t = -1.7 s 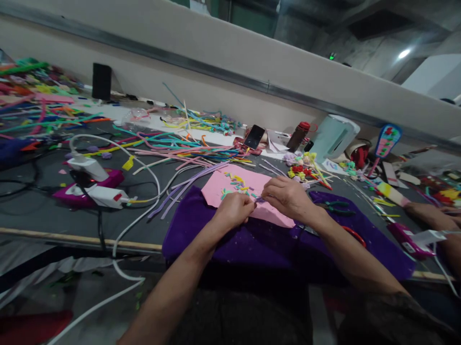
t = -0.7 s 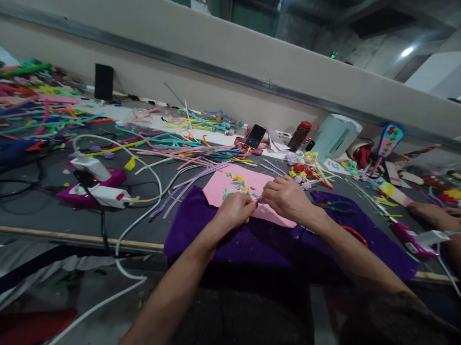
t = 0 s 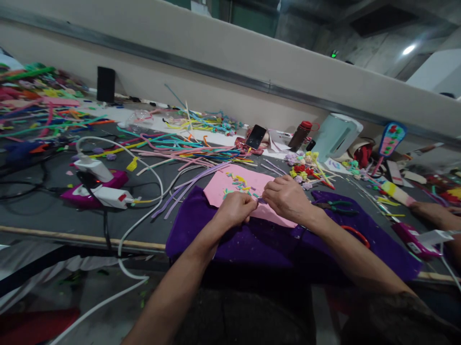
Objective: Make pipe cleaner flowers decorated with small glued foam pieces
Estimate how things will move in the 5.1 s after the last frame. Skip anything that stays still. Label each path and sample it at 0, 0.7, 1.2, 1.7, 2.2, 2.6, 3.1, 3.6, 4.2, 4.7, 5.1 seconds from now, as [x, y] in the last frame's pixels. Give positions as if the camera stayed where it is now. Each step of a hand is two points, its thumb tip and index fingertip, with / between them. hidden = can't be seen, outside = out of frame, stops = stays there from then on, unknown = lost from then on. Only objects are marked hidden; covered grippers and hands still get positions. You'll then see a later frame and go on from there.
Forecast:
purple pipe cleaner flower: [260, 199] [254, 185] [237, 176] [250, 175] [245, 181] [245, 182] [248, 184] [246, 184] [245, 184] [252, 187] [253, 187]
left hand: [255, 204]/[252, 217] [255, 190]/[256, 197] [244, 178]/[245, 175] [247, 178]/[249, 177] [245, 182]/[245, 178] [245, 183]/[246, 180] [245, 184]/[249, 182] [246, 184]/[247, 185] [247, 186]/[247, 187] [252, 188]/[252, 189] [253, 189]/[252, 189]
right hand: [266, 198]/[268, 199] [267, 194]/[263, 182] [238, 190]/[238, 189] [255, 187]/[254, 191] [249, 192]/[251, 196] [251, 194]/[250, 197] [254, 195]/[250, 197] [251, 197]/[251, 201] [261, 188]/[258, 189] stops

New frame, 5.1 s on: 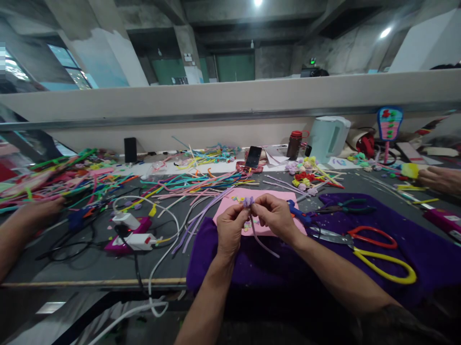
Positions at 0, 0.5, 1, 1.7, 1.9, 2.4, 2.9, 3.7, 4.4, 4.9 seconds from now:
right hand: [253, 206]/[255, 209] [254, 205]/[256, 209] [255, 205]/[257, 209] [256, 204]/[254, 207] [261, 200]/[257, 205] [253, 206]/[253, 202] [250, 208]/[249, 205] [252, 207]/[251, 210] [252, 208]/[251, 211] [247, 214]/[249, 222]

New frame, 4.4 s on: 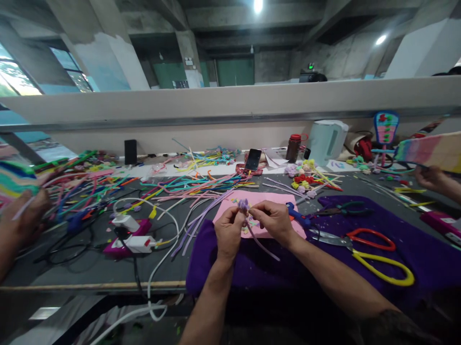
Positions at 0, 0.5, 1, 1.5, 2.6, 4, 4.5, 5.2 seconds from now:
purple pipe cleaner flower: [244, 211] [243, 209] [246, 204] [248, 203] [243, 207] [237, 207] [227, 207] [226, 208]
left hand: [245, 211]/[246, 213] [244, 210]/[246, 208] [247, 210]/[250, 208] [238, 207]/[238, 219] [245, 210]/[246, 209] [239, 208]/[243, 209] [232, 210]/[235, 208] [230, 210]/[234, 208]
right hand: [253, 211]/[251, 214] [247, 216]/[249, 224] [250, 212]/[252, 222] [251, 214]/[252, 221] [248, 215]/[252, 220] [268, 202]/[270, 204] [268, 207]/[264, 207] [248, 202]/[248, 202]

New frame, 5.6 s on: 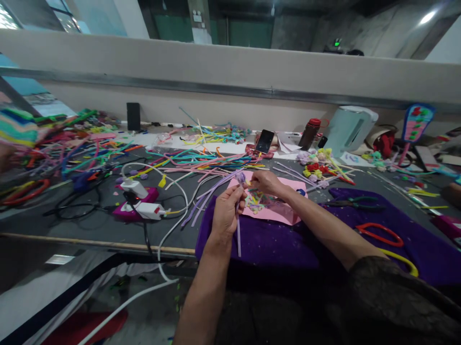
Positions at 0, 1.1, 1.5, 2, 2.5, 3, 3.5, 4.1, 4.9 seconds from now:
purple pipe cleaner flower: [240, 186] [247, 187] [248, 190] [249, 190] [249, 189] [251, 190] [249, 189] [245, 187] [250, 190]
left hand: [244, 188]/[247, 188] [254, 191]/[253, 195] [256, 192]/[254, 199] [257, 193]/[257, 202] [257, 192]/[253, 199] [258, 193]/[255, 200] [256, 192]/[254, 200] [253, 190]/[253, 194] [258, 194]/[257, 197]
right hand: [253, 183]/[253, 183] [258, 186]/[258, 191] [258, 189]/[258, 193] [260, 190]/[260, 194] [265, 186]/[265, 190] [314, 202]/[312, 203] [306, 201]/[311, 203] [306, 201]/[303, 198] [295, 201]/[295, 199]

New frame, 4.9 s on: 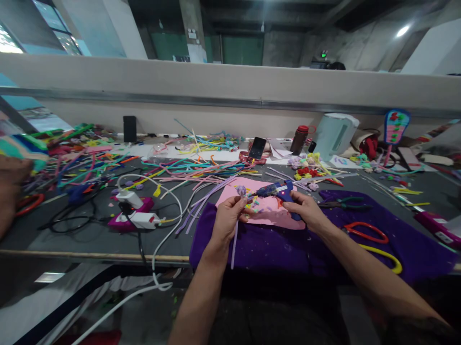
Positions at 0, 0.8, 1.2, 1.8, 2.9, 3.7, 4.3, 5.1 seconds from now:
purple pipe cleaner flower: [241, 196] [241, 197] [231, 194] [237, 195] [233, 194] [235, 194] [239, 195] [235, 193]
blue hot glue gun: [279, 192] [277, 192] [283, 190] [278, 192] [278, 191] [282, 187] [259, 182] [268, 177]
left hand: [248, 200]/[249, 202] [249, 201]/[249, 203] [241, 195]/[240, 199] [246, 198]/[245, 201] [242, 195]/[240, 198] [244, 196]/[242, 199] [248, 199]/[248, 200] [244, 196]/[243, 198]
right hand: [284, 205]/[284, 203] [283, 206]/[284, 204] [287, 204]/[289, 203] [284, 206]/[286, 206] [282, 206]/[282, 203] [279, 201]/[281, 197] [258, 197]/[258, 189] [263, 193]/[265, 187]

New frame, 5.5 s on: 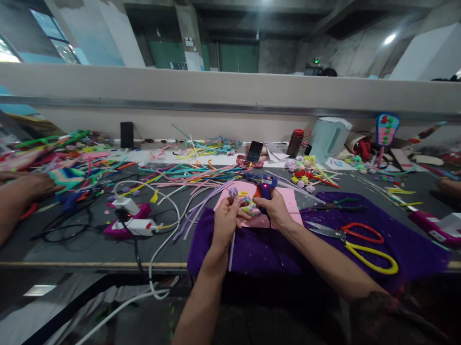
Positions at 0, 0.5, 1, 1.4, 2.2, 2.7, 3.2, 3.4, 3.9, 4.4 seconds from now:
blue hot glue gun: [262, 181] [266, 182] [260, 186] [262, 185] [270, 188] [269, 183] [260, 190] [261, 188] [270, 183] [259, 199]
left hand: [243, 200]/[241, 201] [243, 200]/[241, 201] [244, 201]/[243, 200] [238, 199]/[237, 199] [242, 200]/[241, 200] [241, 200]/[240, 199] [241, 199]/[239, 197] [240, 199]/[238, 198] [236, 197]/[236, 198] [232, 197]/[234, 199]
right hand: [255, 198]/[259, 192] [256, 195]/[257, 193] [250, 200]/[253, 194] [254, 199]/[255, 192] [270, 196]/[274, 197] [267, 196]/[262, 192] [258, 204]/[252, 200] [259, 202]/[253, 197] [265, 198]/[261, 189] [258, 214]/[257, 211]

